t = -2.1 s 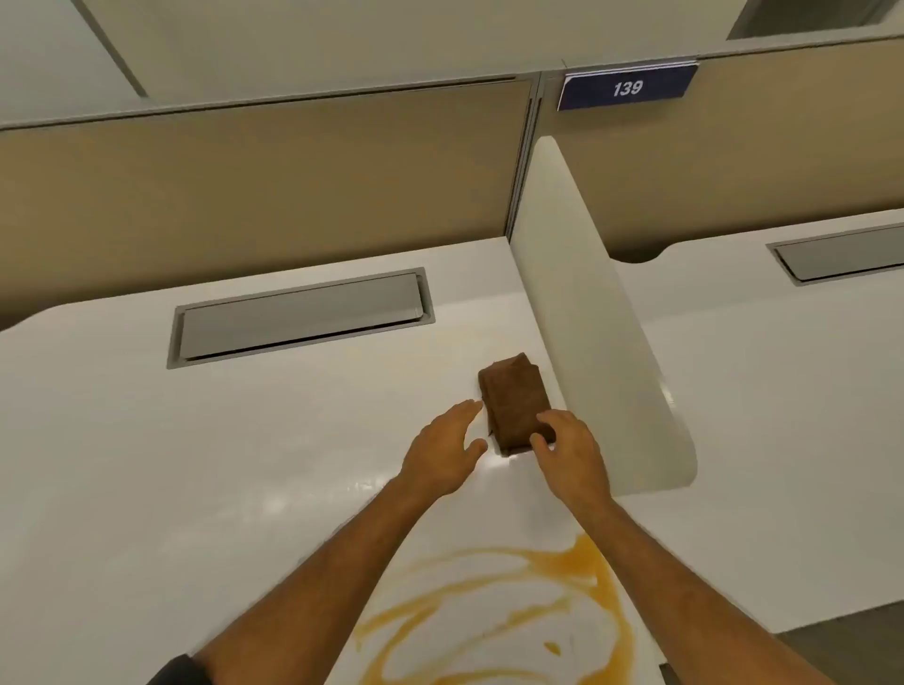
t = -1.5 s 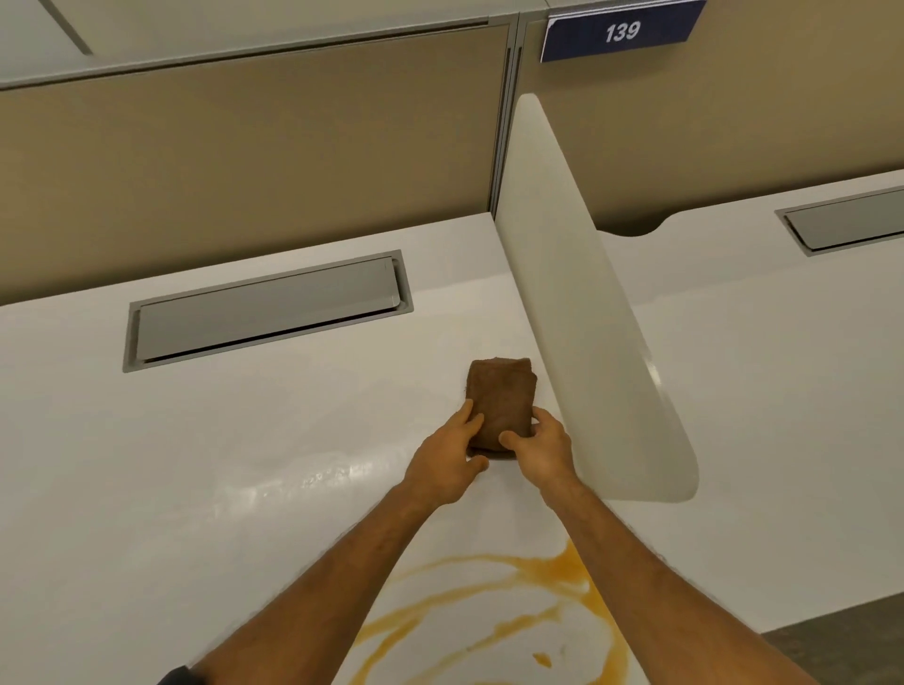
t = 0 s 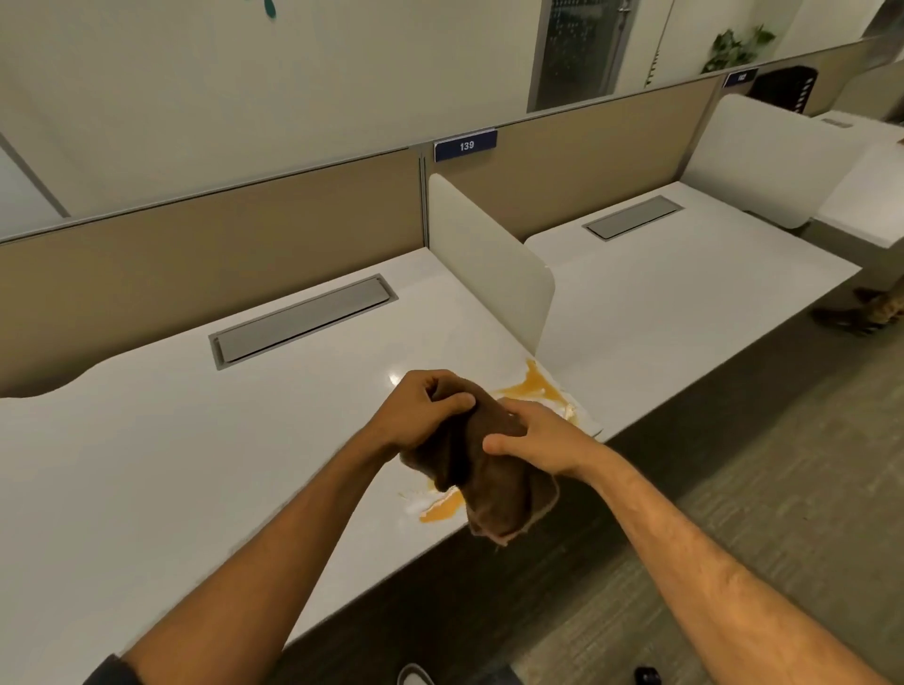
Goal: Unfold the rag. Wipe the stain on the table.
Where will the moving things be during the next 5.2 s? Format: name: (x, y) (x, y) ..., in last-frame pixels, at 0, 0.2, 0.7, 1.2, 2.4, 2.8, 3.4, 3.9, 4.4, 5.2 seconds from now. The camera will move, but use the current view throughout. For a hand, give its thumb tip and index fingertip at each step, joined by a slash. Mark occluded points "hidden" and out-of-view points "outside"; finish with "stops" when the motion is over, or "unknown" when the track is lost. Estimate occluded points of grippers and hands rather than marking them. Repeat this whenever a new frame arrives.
brown rag: (487, 466) (506, 465) (532, 482) (542, 485) (458, 500) (466, 492) (435, 490) (408, 472) (415, 521) (433, 429)
left hand: (471, 393)/(480, 392) (472, 397)/(460, 386) (503, 479)/(477, 442) (518, 487)/(496, 445) (462, 487)/(468, 485) (410, 478)/(413, 464) (376, 501)/(363, 463) (364, 499)/(363, 463) stops
right hand: (483, 432)/(479, 419) (513, 427)/(508, 412) (552, 483)/(551, 441) (560, 497)/(567, 438) (429, 533)/(478, 454) (469, 506)/(480, 465) (393, 515)/(434, 472) (391, 497)/(397, 458) (418, 546)/(402, 517) (411, 444)/(431, 411)

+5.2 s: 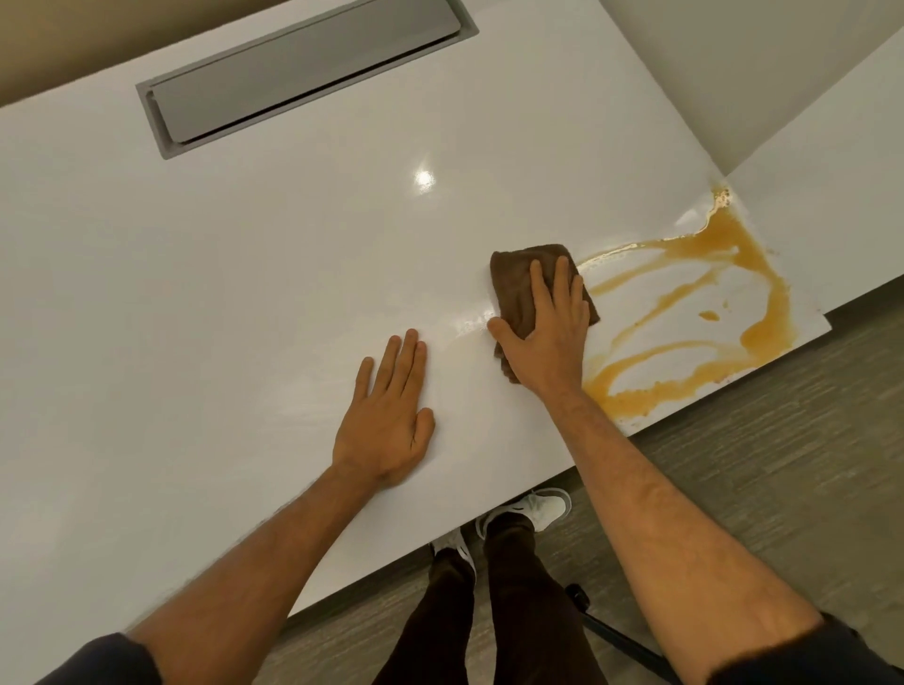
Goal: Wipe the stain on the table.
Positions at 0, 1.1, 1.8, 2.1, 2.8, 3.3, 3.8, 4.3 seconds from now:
brown rag: (538, 304) (544, 471) (613, 367) (551, 367) (485, 470) (648, 357) (622, 271) (574, 319)
left hand: (424, 408)/(413, 346) (414, 406)/(402, 346) (443, 407)/(408, 343) (440, 405)/(407, 344) (412, 377)/(391, 330) (532, 334)/(511, 276) (536, 334)/(515, 275) (540, 328)/(502, 268)
right hand: (498, 323)/(535, 269) (565, 481)/(535, 441) (557, 388)/(615, 338) (502, 388)/(547, 338) (502, 488)/(480, 443) (602, 367)/(663, 328) (582, 293)/(632, 237) (577, 349)/(557, 300)

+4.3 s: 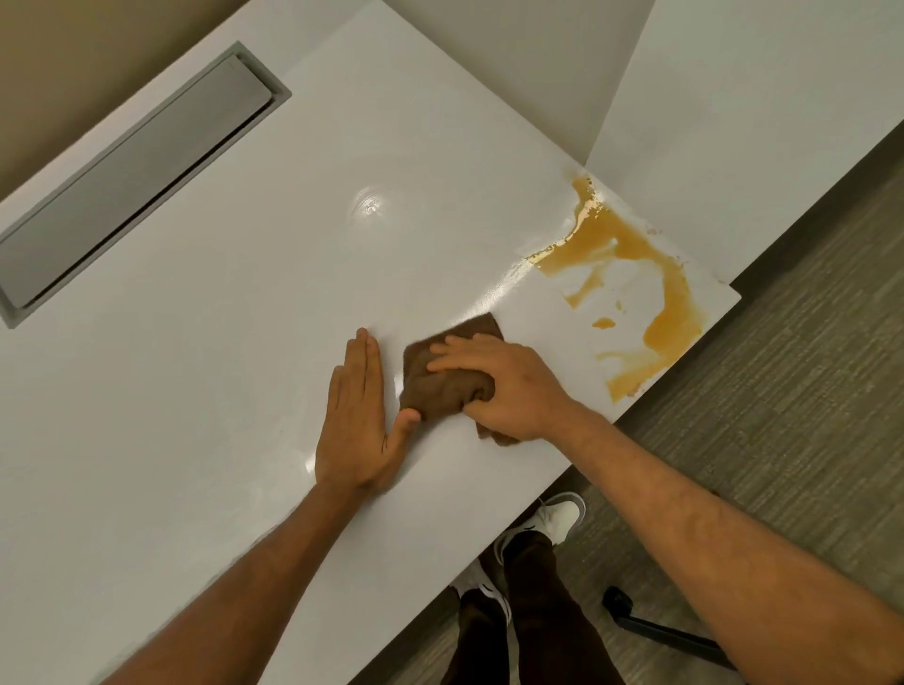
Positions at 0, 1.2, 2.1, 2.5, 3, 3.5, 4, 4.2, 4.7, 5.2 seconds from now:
brown rag: (456, 374) (449, 325) (621, 376) (560, 365) (600, 304) (514, 313) (496, 408) (600, 361) (569, 300) (446, 315)
left hand: (414, 401)/(368, 341) (402, 395)/(371, 343) (433, 423)/(388, 345) (432, 422)/(388, 344) (433, 423)/(390, 346) (426, 416)/(389, 344) (400, 413)/(388, 345) (400, 415)/(390, 345) (401, 415)/(389, 344) (390, 396)/(372, 342)
right hand: (468, 405)/(432, 359) (455, 364)/(419, 306) (595, 397)/(630, 328) (535, 393)/(558, 321) (590, 312)/(623, 252) (494, 358)/(501, 281) (505, 421)/(492, 357) (578, 377)/(610, 306) (511, 320)/(576, 261) (447, 368)/(423, 297)

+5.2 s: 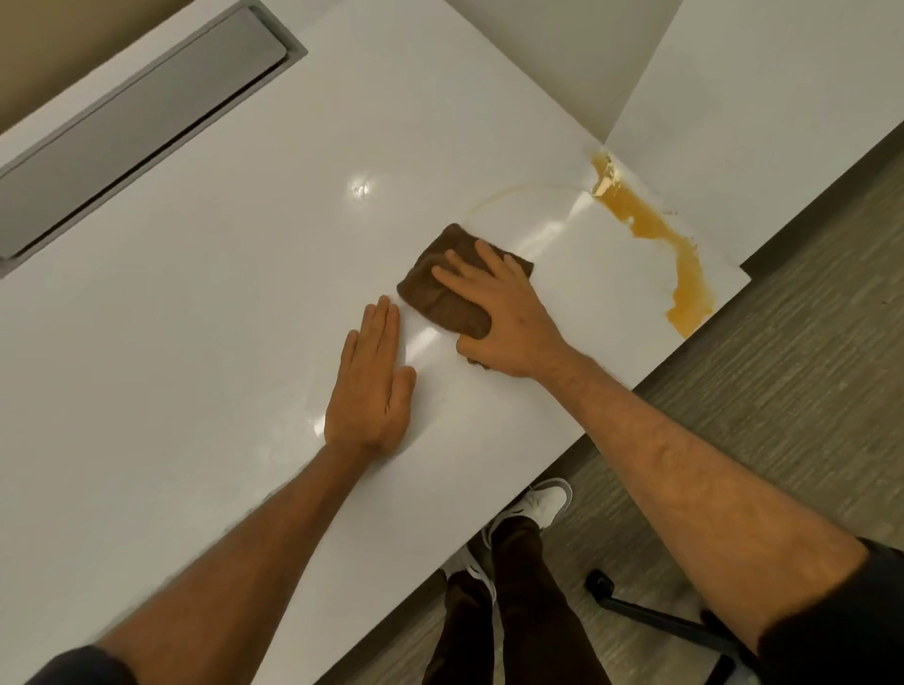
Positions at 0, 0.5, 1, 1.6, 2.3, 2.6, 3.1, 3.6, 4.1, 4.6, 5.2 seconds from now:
brown rag: (463, 285) (483, 493) (499, 466) (375, 534) (652, 355) (582, 412) (616, 261) (481, 204) (497, 172) (485, 287) (684, 344)
left hand: (405, 363)/(386, 310) (403, 369)/(389, 314) (400, 366)/(393, 317) (396, 358)/(397, 321) (461, 348)/(433, 284) (465, 337)/(440, 276) (468, 335)/(445, 269) (468, 321)/(421, 252) (473, 319)/(421, 252) (471, 314)/(411, 254) (472, 328)/(423, 263)
right hand: (462, 339)/(441, 266) (488, 537)/(462, 512) (507, 472)/(507, 419) (369, 576)/(327, 535) (620, 379)/(668, 327) (555, 437)/(585, 379) (583, 256)/(634, 221) (479, 229)/(462, 172) (497, 211)/(479, 147) (487, 318)/(459, 297) (718, 350)/(727, 294)

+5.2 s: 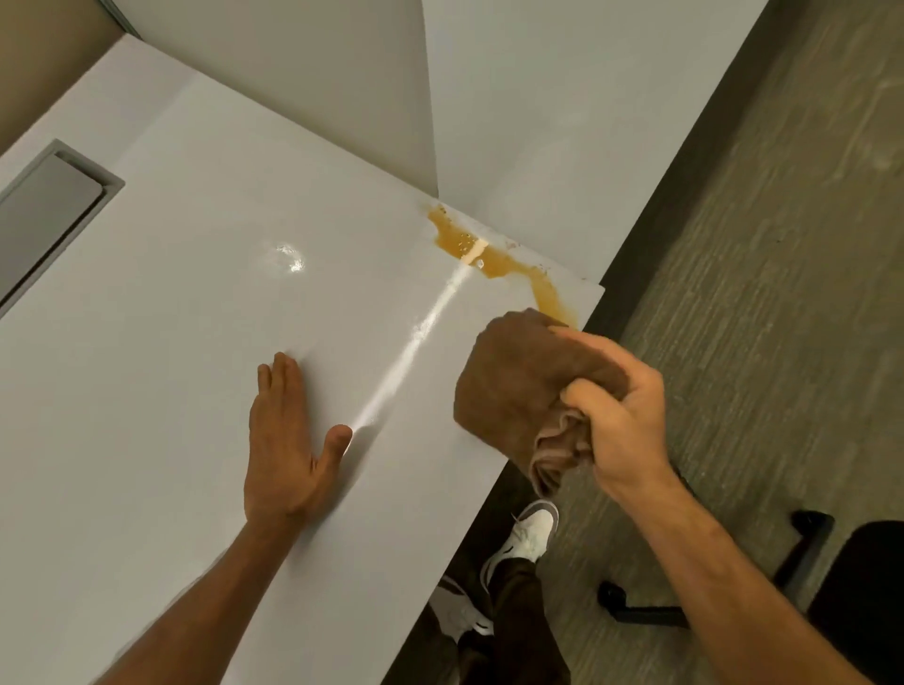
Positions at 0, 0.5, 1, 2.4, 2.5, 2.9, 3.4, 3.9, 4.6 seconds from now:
brown rag: (530, 391) (543, 318) (515, 362) (475, 340) (459, 369) (491, 293) (471, 257) (401, 374) (443, 207)
left hand: (342, 420)/(284, 363) (345, 415)/(294, 360) (360, 414)/(312, 355) (357, 415)/(308, 358) (357, 415)/(309, 357) (358, 416)/(309, 358) (358, 415)/(308, 358) (343, 410)/(307, 357) (336, 411)/(306, 361)
right hand: (563, 386)/(550, 333) (491, 353)/(550, 278) (486, 405)/(511, 324) (473, 363)/(464, 296) (461, 394)/(437, 336) (510, 276)/(496, 222) (456, 282)/(456, 220) (394, 406)/(375, 362) (437, 198)/(441, 145)

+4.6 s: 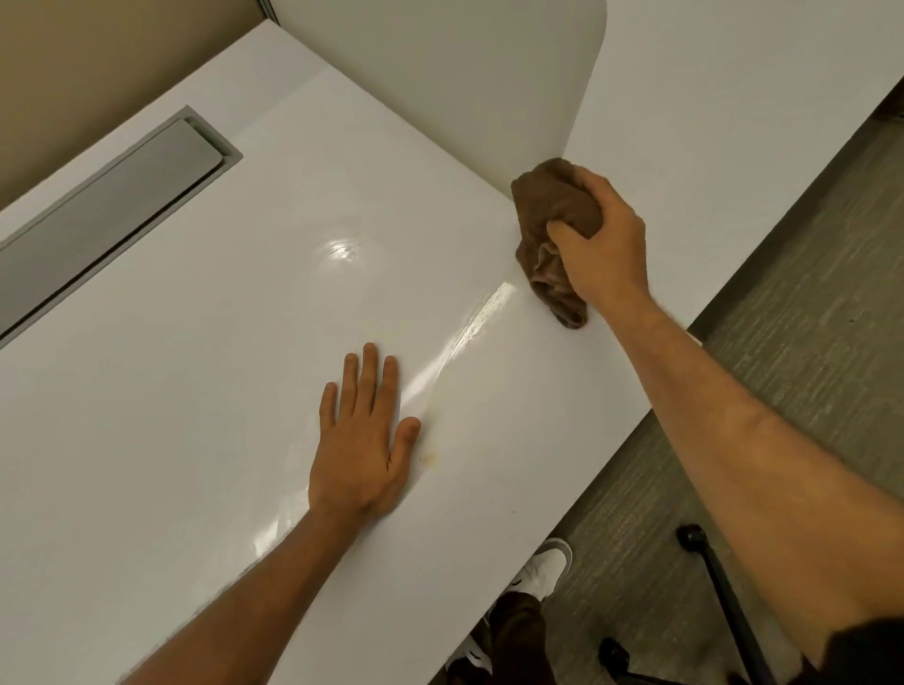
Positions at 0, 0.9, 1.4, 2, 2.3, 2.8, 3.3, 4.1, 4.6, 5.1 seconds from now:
brown rag: (555, 233) (437, 414) (495, 542) (510, 293) (447, 371) (433, 614) (503, 435) (291, 570) (482, 520) (694, 600)
left hand: (408, 415)/(385, 359) (368, 401)/(361, 362) (408, 419)/(375, 359) (419, 415)/(380, 351) (392, 407)/(361, 351) (368, 545)/(337, 458) (260, 592)/(213, 524) (205, 599)/(181, 529) (341, 602)/(317, 508) (568, 492)/(551, 415)
right hand: (553, 224)/(566, 173) (429, 447)/(407, 404) (509, 548)/(477, 518) (473, 310)/(505, 247) (435, 414)/(424, 349) (426, 644)/(397, 585) (468, 445)/(500, 377) (285, 648)/(252, 573) (473, 567)/(468, 514) (677, 606)/(680, 583)

